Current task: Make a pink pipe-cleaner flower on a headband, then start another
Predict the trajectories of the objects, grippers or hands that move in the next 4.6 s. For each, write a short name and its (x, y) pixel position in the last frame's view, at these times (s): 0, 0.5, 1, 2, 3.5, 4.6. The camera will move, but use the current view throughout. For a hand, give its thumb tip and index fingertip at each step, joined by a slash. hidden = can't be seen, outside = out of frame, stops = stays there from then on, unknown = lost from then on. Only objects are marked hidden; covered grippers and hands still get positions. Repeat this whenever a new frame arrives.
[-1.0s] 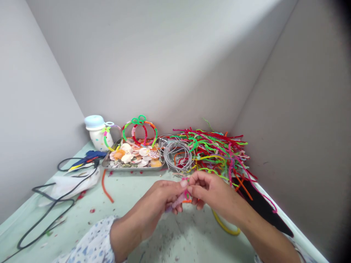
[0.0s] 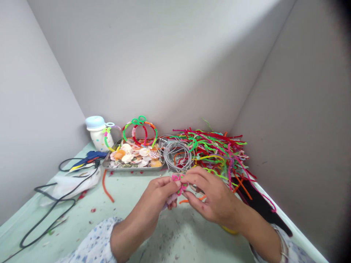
left hand: (181, 183)/(176, 197) (188, 192)/(188, 192) (187, 189)/(189, 188) (186, 187)/(185, 189) (186, 191)/(183, 190) (186, 188)/(181, 191)
right hand: (190, 192)/(180, 183) (193, 188)/(185, 181) (191, 189)/(182, 181) (191, 188)/(184, 184) (196, 193)/(180, 176) (191, 193)/(178, 175)

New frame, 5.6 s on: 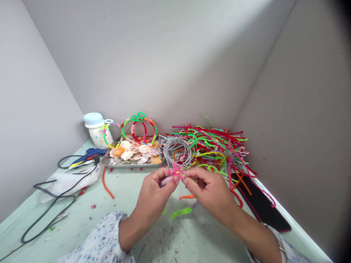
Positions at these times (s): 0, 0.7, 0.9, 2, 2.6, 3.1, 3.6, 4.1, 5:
pipe-cleaner headband with pink flower: (177, 174) (175, 170) (175, 170) (175, 171) (177, 172) (183, 177) (188, 189) (187, 191) (184, 188)
left hand: (179, 178)/(179, 179) (176, 177)/(174, 179) (175, 177)/(175, 179) (179, 175)/(178, 177) (180, 177)/(181, 177) (183, 181)/(184, 184) (188, 192)/(192, 192) (189, 192)/(190, 193) (181, 188)/(187, 190)
right hand: (185, 179)/(180, 177) (188, 177)/(180, 174) (189, 179)/(180, 174) (188, 176)/(185, 175) (187, 178)/(185, 174) (196, 165)/(189, 164) (192, 182)/(191, 187) (190, 186)/(192, 189) (184, 184)/(186, 183)

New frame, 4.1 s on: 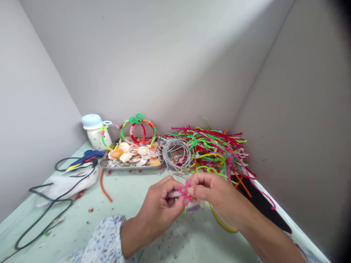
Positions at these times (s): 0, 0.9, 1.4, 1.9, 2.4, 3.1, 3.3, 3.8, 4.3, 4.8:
pipe-cleaner headband with pink flower: (186, 195) (182, 192) (182, 182) (176, 172) (177, 179) (179, 183) (180, 184) (179, 186) (183, 176) (186, 176)
left hand: (188, 196)/(189, 198) (180, 192)/(186, 194) (182, 185)/(184, 185) (165, 166)/(173, 171) (175, 174)/(176, 178) (180, 180)/(176, 184) (180, 181)/(175, 186) (180, 183)/(176, 188) (169, 167)/(181, 175) (177, 180)/(178, 179)
right hand: (189, 190)/(191, 193) (183, 188)/(185, 187) (190, 176)/(183, 176) (187, 182)/(181, 179) (184, 183)/(177, 176) (181, 186)/(174, 185) (180, 186)/(174, 185) (179, 188)/(174, 189) (185, 178)/(180, 176) (196, 170)/(189, 164)

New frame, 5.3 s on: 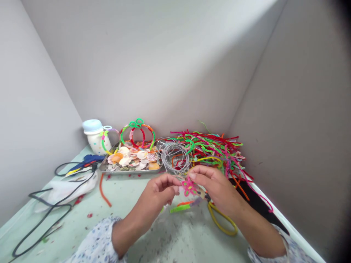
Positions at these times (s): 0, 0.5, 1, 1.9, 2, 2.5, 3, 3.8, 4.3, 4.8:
pipe-cleaner headband with pink flower: (189, 186) (177, 173) (176, 175) (171, 179) (172, 178) (174, 178) (179, 174) (177, 184) (177, 184) (176, 174)
left hand: (180, 189)/(182, 188) (172, 178)/(176, 174) (174, 182)/(171, 184) (177, 182)/(173, 188) (176, 182)/(172, 187) (175, 181)/(175, 185) (169, 174)/(178, 174) (176, 181)/(173, 187) (174, 178)/(175, 187) (176, 180)/(178, 185)
right hand: (190, 175)/(190, 182) (188, 177)/(183, 173) (183, 177)/(182, 183) (180, 182)/(182, 191) (180, 182)/(181, 191) (181, 183)/(183, 194) (188, 175)/(184, 176) (184, 182)/(177, 181) (185, 182)/(179, 182) (183, 178)/(184, 185)

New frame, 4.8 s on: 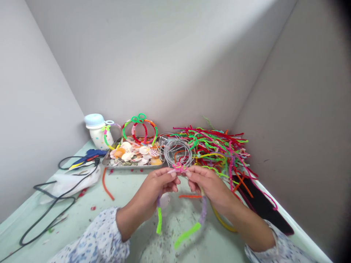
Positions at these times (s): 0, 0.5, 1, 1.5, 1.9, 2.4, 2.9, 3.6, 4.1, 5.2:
pipe-cleaner headband with pink flower: (179, 169) (179, 170) (175, 173) (174, 176) (188, 159) (187, 163) (183, 150) (123, 126) (115, 127) (121, 99)
left hand: (179, 175)/(181, 180) (177, 174)/(180, 174) (178, 178)/(180, 181) (178, 179)/(180, 184) (174, 170)/(178, 177) (170, 166)/(173, 167) (153, 156)/(163, 160) (169, 181)/(171, 187) stops
right hand: (186, 173)/(187, 180) (187, 173)/(184, 180) (181, 178)/(181, 189) (181, 182)/(179, 196) (196, 165)/(187, 162) (196, 165)/(190, 164) (199, 155)/(196, 156) (136, 128)/(137, 131) (127, 127)/(127, 128) (133, 110)/(135, 113)

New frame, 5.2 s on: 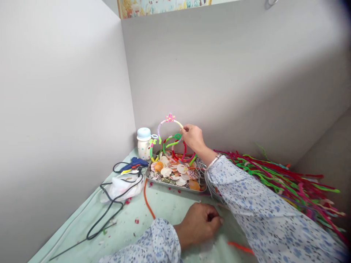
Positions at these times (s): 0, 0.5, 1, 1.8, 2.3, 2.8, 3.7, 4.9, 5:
pipe-cleaner headband with pink flower: (171, 119) (163, 117) (163, 133) stops
left hand: (220, 221)/(221, 227) (220, 222)/(222, 227) (220, 222)/(223, 228) (219, 221)/(222, 228) (224, 221)/(225, 230) (231, 223)/(227, 232) (227, 218)/(225, 226) (220, 216)/(210, 221) (220, 214)/(210, 220)
right hand: (181, 130)/(180, 132) (174, 128)/(173, 131) (171, 144)/(173, 141) (176, 146)/(175, 143) (226, 220)/(219, 215) (235, 257)/outside (230, 250)/outside (232, 246)/(233, 260) (239, 238)/(234, 245)

